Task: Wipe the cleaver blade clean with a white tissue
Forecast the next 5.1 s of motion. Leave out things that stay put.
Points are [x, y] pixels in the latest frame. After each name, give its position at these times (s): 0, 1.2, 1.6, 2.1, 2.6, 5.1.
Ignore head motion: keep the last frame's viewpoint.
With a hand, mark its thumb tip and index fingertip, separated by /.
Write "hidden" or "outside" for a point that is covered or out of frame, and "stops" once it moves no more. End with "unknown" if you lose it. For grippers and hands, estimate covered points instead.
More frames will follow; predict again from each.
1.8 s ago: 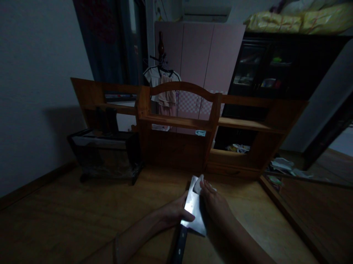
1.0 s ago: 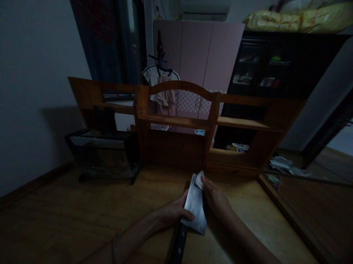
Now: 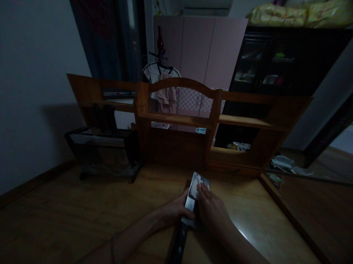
steel cleaver with black handle: [188, 220] [193, 220] [193, 220] [190, 216] [185, 218] [183, 203]
white tissue: [195, 188] [195, 179] [203, 181] [204, 184] [195, 186] hidden
left hand: [195, 220]/[199, 186] [196, 219]/[201, 190] [195, 219]/[201, 188] [194, 210]/[197, 187] [189, 185]/[197, 194] [180, 179]/[192, 188]
right hand: [204, 202]/[197, 186] [200, 190]/[198, 175] [210, 194]/[206, 180] [210, 196]/[206, 182] [203, 198]/[196, 181] unknown

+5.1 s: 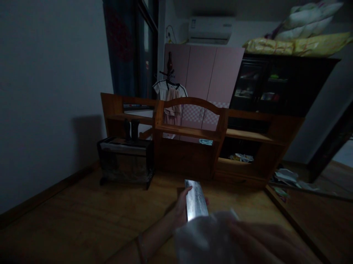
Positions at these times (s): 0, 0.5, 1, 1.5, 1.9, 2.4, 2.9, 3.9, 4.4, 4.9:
steel cleaver with black handle: [197, 210] [193, 224] stops

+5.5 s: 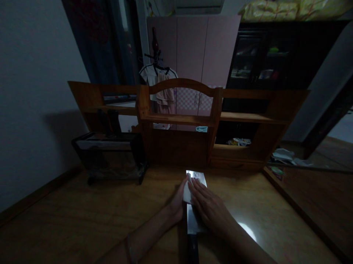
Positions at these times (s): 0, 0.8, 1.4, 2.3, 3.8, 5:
steel cleaver with black handle: [192, 219] [195, 223] [198, 224] hidden [198, 221] [198, 222]
white tissue: [189, 191] [192, 182] [198, 181] [187, 198] [198, 181] [194, 181]
left hand: [189, 177]/[202, 184] [199, 185]/[207, 194] [209, 213]/[212, 190] unknown
right hand: [196, 200]/[189, 183] [197, 198]/[193, 180] [200, 192]/[199, 177] [192, 205]/[185, 190] [201, 191]/[200, 177] [199, 193]/[195, 178]

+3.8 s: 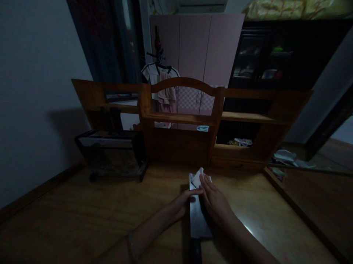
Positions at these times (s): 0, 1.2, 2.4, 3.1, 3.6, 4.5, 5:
steel cleaver with black handle: [197, 219] [197, 220] [197, 218] [187, 209] [183, 206] [184, 203] [185, 187]
white tissue: [199, 180] [194, 179] [202, 177] [193, 186] [189, 193] [194, 195] [184, 205]
left hand: [203, 191]/[208, 191] [202, 188]/[208, 190] [195, 179]/[208, 187] [183, 169]/[198, 174] [180, 169]/[196, 176] stops
right hand: [201, 189]/[200, 176] [199, 191]/[195, 176] [200, 192]/[200, 175] [195, 202]/[194, 181] [191, 208]/[188, 187] [195, 203]/[191, 191] [189, 216]/[180, 199]

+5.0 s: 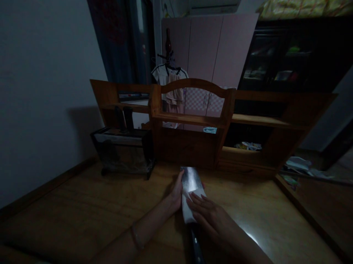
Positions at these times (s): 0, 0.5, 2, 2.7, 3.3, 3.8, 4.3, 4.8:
steel cleaver with black handle: [191, 188] [191, 204] [189, 200] [192, 204] [190, 208] [191, 206] [190, 208] [192, 206]
white tissue: [190, 206] [203, 196] [201, 209] [207, 205] [196, 195] [197, 189] [192, 191] [204, 187]
right hand: [196, 218]/[187, 200] [209, 197]/[203, 195] [202, 214]/[192, 213] [210, 213]/[214, 222] [206, 209]/[194, 202] [197, 208]/[190, 191] [191, 214]/[186, 191] [200, 202]/[199, 182]

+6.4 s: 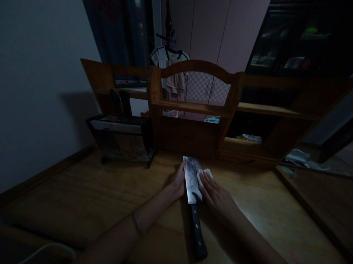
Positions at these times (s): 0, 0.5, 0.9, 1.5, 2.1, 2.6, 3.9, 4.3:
steel cleaver with black handle: [192, 191] [190, 194] [192, 193] [197, 179] [191, 193] [190, 193] [193, 193] [190, 197]
white tissue: [204, 177] [194, 181] [205, 177] [187, 190] [198, 184] [199, 192] [205, 184] [190, 187]
right hand: [201, 191]/[199, 174] [196, 198]/[190, 179] [204, 189]/[201, 173] [194, 204]/[183, 188] [204, 193]/[195, 178] [209, 191]/[197, 190] [213, 184]/[206, 191] [201, 199]/[190, 188]

